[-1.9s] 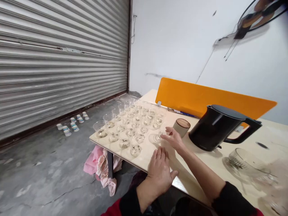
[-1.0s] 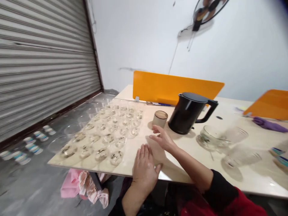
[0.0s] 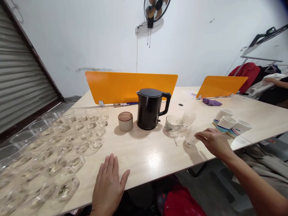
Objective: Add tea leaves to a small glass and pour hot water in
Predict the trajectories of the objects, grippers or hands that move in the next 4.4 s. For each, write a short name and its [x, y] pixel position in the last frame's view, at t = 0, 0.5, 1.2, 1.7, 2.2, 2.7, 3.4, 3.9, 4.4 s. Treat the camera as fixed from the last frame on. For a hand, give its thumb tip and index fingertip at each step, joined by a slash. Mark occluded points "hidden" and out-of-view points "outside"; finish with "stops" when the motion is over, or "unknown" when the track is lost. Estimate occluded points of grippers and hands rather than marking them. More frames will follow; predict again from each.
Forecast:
clear plastic cup: [194, 137] [198, 132] [132, 141] [125, 138] stops
beige ceramic tea jar: [126, 123] [126, 123] [126, 123] [126, 123] [126, 123] [123, 121] [129, 120] [129, 157] [129, 157]
round wooden lid: [125, 116] [125, 116] [125, 116] [125, 116] [125, 116] [123, 114] [135, 110] [130, 153] [129, 154]
left hand: [127, 170]/[116, 158] [127, 171]/[116, 158] [127, 167]/[117, 155] [128, 166]/[116, 155] [128, 166]/[116, 155] [129, 165]/[116, 154] [128, 165]/[116, 152] [138, 170]/[119, 146] [139, 164]/[126, 143]
right hand: [197, 134]/[195, 136] [204, 131]/[202, 131] [138, 139]/[134, 143] [128, 139]/[128, 144] [127, 138]/[123, 133] [119, 119]/[122, 110] [126, 118]/[129, 100] [125, 161]/[124, 139] [122, 161]/[123, 141]

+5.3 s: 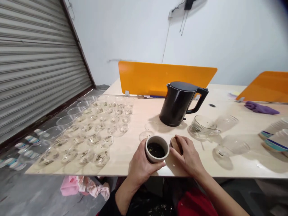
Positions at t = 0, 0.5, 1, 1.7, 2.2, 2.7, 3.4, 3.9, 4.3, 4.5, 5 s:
long golden spoon: [201, 140] [201, 140] [189, 142] [168, 145] [169, 145] [168, 149] [168, 141] [168, 150] [167, 142] [166, 146] [167, 143]
right hand: [172, 146]/[175, 135] [209, 135]/[223, 129] unknown

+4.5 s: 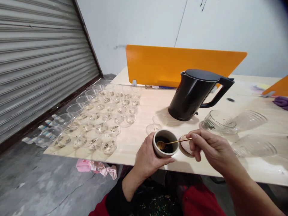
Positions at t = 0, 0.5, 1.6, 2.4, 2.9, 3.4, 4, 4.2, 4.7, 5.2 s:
beige ceramic tea jar: [165, 145] [165, 145] [165, 145] [165, 144] [165, 145] [165, 146] [166, 148] [167, 148] [165, 152] [164, 151]
round wooden lid: [187, 145] [187, 145] [187, 145] [187, 145] [187, 145] [187, 145] [187, 144] [190, 142] [171, 150] [167, 149]
long golden spoon: [176, 142] [178, 139] [177, 138] [174, 118] [240, 116] hidden hidden hidden hidden hidden
left hand: [173, 159]/[158, 133] [174, 160]/[159, 133] [174, 160]/[159, 133] [174, 160]/[157, 132] [170, 158]/[157, 133] [172, 159]/[157, 133] [173, 163]/[158, 136] [175, 164]/[158, 136] [175, 162]/[162, 137] [174, 160]/[162, 138]
right hand: [191, 135]/[188, 142] [198, 129]/[194, 133] [197, 129]/[193, 136] [187, 120]/[182, 121] [264, 125]/[251, 122] unknown

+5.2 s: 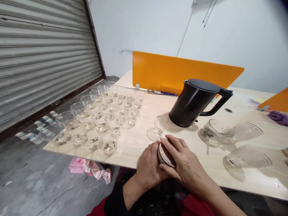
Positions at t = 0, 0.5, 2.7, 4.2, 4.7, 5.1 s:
beige ceramic tea jar: [165, 155] [177, 114] [159, 111] stops
round wooden lid: [168, 153] [185, 105] [160, 104] stops
black electric kettle: [193, 103] [193, 103] [193, 108] [214, 151] [214, 150] [213, 148]
left hand: [174, 165]/[163, 142] [177, 173]/[165, 145] [183, 160]/[176, 141] [250, 197]/[204, 147] [242, 189]/[204, 150] [239, 184]/[204, 150]
right hand: [162, 162]/[159, 139] [177, 111]/[179, 94] [221, 99]/[223, 107] unknown

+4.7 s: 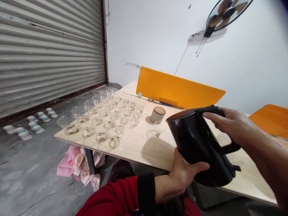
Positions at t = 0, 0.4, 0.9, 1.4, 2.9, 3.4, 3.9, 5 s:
black electric kettle: [199, 147] [198, 146] [196, 145] [196, 144] [194, 144] [195, 137] [194, 125] [186, 114]
left hand: [214, 166]/[192, 145] [212, 164]/[192, 146] [210, 162]/[191, 145] [209, 162]/[192, 144] [208, 163]/[190, 145] unknown
right hand: [201, 113]/[212, 122] [198, 111]/[209, 120] [195, 111]/[205, 119] [195, 111]/[205, 118] [195, 111]/[204, 118] [220, 119]/[228, 128] unknown

